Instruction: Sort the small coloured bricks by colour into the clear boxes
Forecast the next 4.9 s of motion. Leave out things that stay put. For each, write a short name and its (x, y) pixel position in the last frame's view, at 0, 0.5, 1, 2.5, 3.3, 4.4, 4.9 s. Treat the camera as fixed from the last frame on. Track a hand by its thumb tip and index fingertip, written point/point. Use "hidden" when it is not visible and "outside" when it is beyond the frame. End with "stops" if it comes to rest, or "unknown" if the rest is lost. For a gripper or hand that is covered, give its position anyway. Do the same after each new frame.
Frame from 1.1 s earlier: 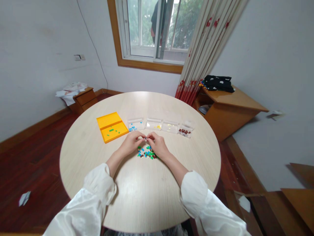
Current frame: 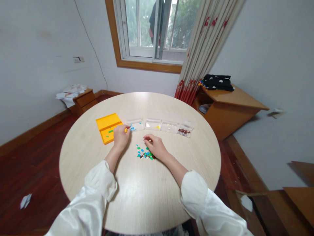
small brown brick: (145, 140) hidden hidden hidden (187, 133) hidden hidden
left hand: (130, 128)/(131, 128) (130, 131)/(130, 129) (128, 132)/(129, 131) (127, 137)/(128, 139) (129, 133)/(129, 134) (140, 138)/(138, 144) (144, 139)/(144, 144)
right hand: (145, 141)/(142, 139) (150, 139)/(148, 133) (155, 137)/(156, 128) (154, 141)/(156, 131) (189, 135)/(187, 133) (175, 135)/(172, 134) (159, 143)/(156, 144)

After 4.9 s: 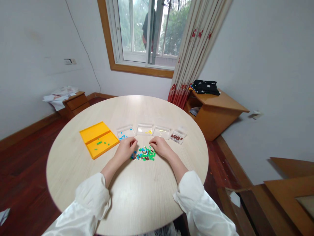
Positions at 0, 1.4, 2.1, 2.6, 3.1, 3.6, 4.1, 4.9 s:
small green brick: hidden hidden (146, 141) (141, 145) (117, 133) (102, 134) hidden hidden
small white brick: hidden hidden hidden hidden hidden (145, 145) (149, 138) (162, 131)
left hand: (137, 141)/(137, 145) (103, 133)/(103, 133) (122, 135)/(124, 134) (140, 145)/(142, 146) (119, 133)/(119, 135) (101, 132)/(101, 137) (103, 133)/(101, 138) (118, 135)/(115, 141)
right hand: (151, 144)/(149, 146) (150, 147)/(151, 149) (147, 142)/(146, 143) (142, 144)/(143, 144) (146, 146)/(144, 146) (147, 145)/(144, 146) (148, 140)/(148, 139) (166, 130)/(165, 126)

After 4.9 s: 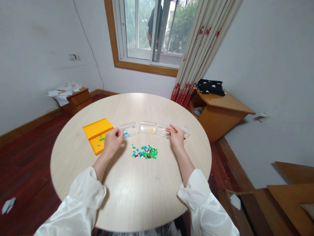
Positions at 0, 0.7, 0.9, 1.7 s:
left hand: (122, 132)/(119, 138) (131, 143)/(135, 145) (131, 144)/(135, 146) (124, 134)/(126, 133)
right hand: (170, 129)/(169, 125) (169, 129)/(168, 125) (169, 129)/(168, 125) (156, 135)/(153, 133)

